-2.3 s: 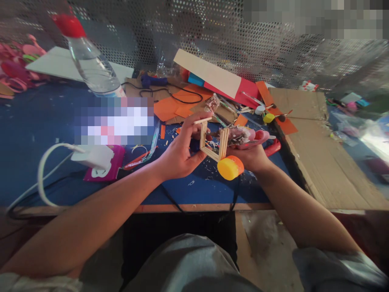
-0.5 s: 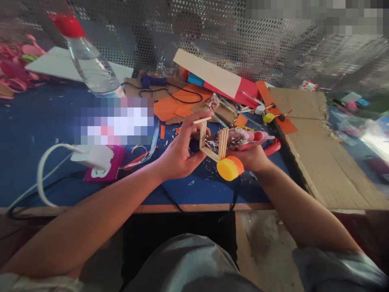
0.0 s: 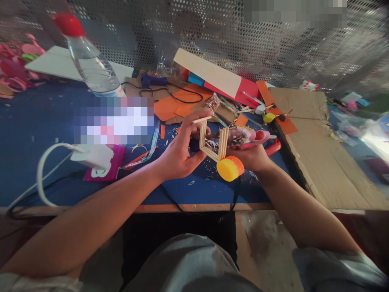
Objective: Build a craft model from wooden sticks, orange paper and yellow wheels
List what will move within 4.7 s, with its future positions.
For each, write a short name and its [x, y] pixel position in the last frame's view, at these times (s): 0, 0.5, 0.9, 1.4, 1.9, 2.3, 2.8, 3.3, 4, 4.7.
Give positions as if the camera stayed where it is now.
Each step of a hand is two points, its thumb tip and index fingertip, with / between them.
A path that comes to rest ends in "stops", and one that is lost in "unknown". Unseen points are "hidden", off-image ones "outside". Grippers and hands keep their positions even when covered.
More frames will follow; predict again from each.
wooden stick model with yellow wheel: [217, 152] [217, 152] [217, 152] [217, 152] [218, 153] [217, 152] [216, 151] [216, 153] [214, 153] [192, 126]
pink hot glue gun: [246, 138] [246, 138] [245, 139] [244, 139] [242, 141] [242, 141] [243, 140] [241, 142] [239, 142] [254, 122]
left hand: [211, 154]/[212, 114] [212, 154]/[211, 112] [211, 153]/[213, 113] [212, 154]/[213, 113] [211, 154]/[212, 114] [214, 155]/[212, 111] [212, 154]/[211, 110] [213, 154]/[213, 111] [212, 155]/[211, 113] [197, 132]/[184, 108]
right hand: [216, 152]/[218, 145] [216, 151]/[218, 145] [217, 151]/[216, 143] [218, 152]/[216, 146] [218, 153]/[221, 153] [219, 153]/[217, 149] [218, 153]/[217, 149] [217, 158]/[217, 152] [216, 156]/[217, 150] [228, 135]/[234, 131]

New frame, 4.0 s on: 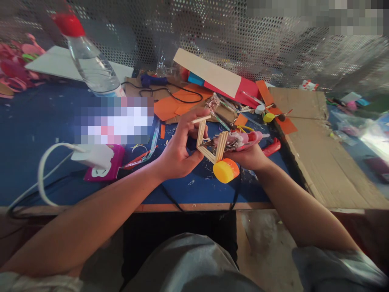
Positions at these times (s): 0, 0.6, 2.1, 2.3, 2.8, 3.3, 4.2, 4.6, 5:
wooden stick model with yellow wheel: [214, 152] [192, 126] [169, 118] [192, 141] [211, 165] stops
pink hot glue gun: [238, 141] [253, 121] [227, 87] [308, 63] [286, 94] [280, 103] [285, 110] [276, 111] [276, 115]
long orange paper strip: hidden hidden [198, 115] [227, 121] [221, 134] [221, 143] [230, 146] [216, 149] [212, 150]
left hand: [211, 155]/[210, 112] [196, 131]/[183, 107] [188, 120]/[172, 104] [205, 143]/[195, 118] [210, 160]/[214, 133] [208, 158]/[213, 135] [201, 157]/[213, 137] [202, 156]/[215, 136] [204, 155]/[213, 136]
right hand: [216, 155]/[217, 149] [227, 134]/[234, 131] [200, 107]/[212, 103] [232, 107]/[258, 90] [221, 133]/[244, 117] [225, 148]/[248, 127] [231, 145]/[262, 124] [223, 150]/[245, 129] [220, 153]/[245, 136]

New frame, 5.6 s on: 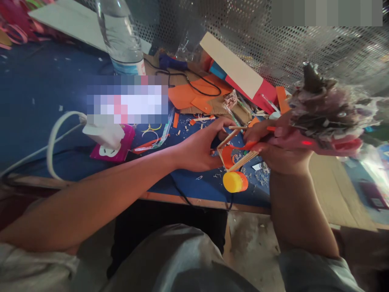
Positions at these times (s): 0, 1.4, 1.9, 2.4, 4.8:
wooden stick model with yellow wheel: [232, 161] [241, 164] [241, 166] [240, 164] [235, 167]
pink hot glue gun: [323, 123] [325, 123] [332, 124] [324, 127] hidden
left hand: [233, 166]/[237, 136] [239, 166]/[244, 141] [236, 166]/[245, 140] [241, 158]/[243, 140] [245, 140]/[240, 149]
right hand: [248, 153]/[271, 139] [248, 153]/[273, 139] [250, 157]/[274, 145] [243, 153]/[266, 147] unknown

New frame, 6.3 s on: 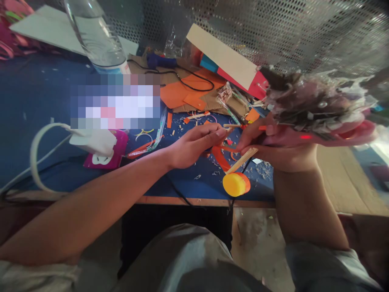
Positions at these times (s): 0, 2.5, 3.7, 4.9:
wooden stick model with yellow wheel: [231, 162] [218, 165] [241, 170] [240, 165]
pink hot glue gun: [316, 116] hidden [292, 115] [328, 99]
long orange paper strip: [219, 153] [216, 152] [228, 156] [231, 157]
left hand: [236, 132]/[214, 147] [226, 129]/[220, 145] [232, 132]/[225, 150] [239, 147]/[220, 151]

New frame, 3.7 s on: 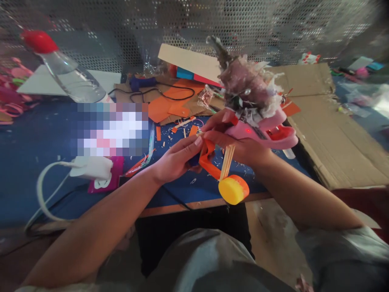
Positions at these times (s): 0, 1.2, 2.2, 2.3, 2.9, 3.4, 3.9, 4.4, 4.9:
wooden stick model with yellow wheel: [223, 170] [217, 166] [221, 169] [221, 169] [221, 169] [221, 164] [214, 155] [201, 151] [181, 136]
pink hot glue gun: [254, 109] [268, 94] [282, 123] [287, 122] [276, 113] [294, 110] [334, 55] [239, 92] [228, 102]
long orange paper strip: [205, 160] [202, 162] [199, 160] [198, 160] [197, 162] [198, 163] [212, 106] [205, 135] [201, 151]
left hand: [204, 137]/[207, 153] [207, 151]/[200, 156] [201, 140]/[214, 150] [201, 138]/[212, 152] [206, 145]/[209, 155] [204, 141]/[208, 152] [197, 135]/[199, 146] [193, 131]/[197, 139] [189, 122]/[193, 127]
right hand: [199, 138]/[210, 125] [214, 134]/[233, 117] [205, 148]/[210, 136] [206, 148]/[211, 136] [203, 143]/[224, 128] [206, 143]/[223, 131] [244, 85]/[278, 79] [216, 100]/[223, 109] [216, 118]/[216, 115]

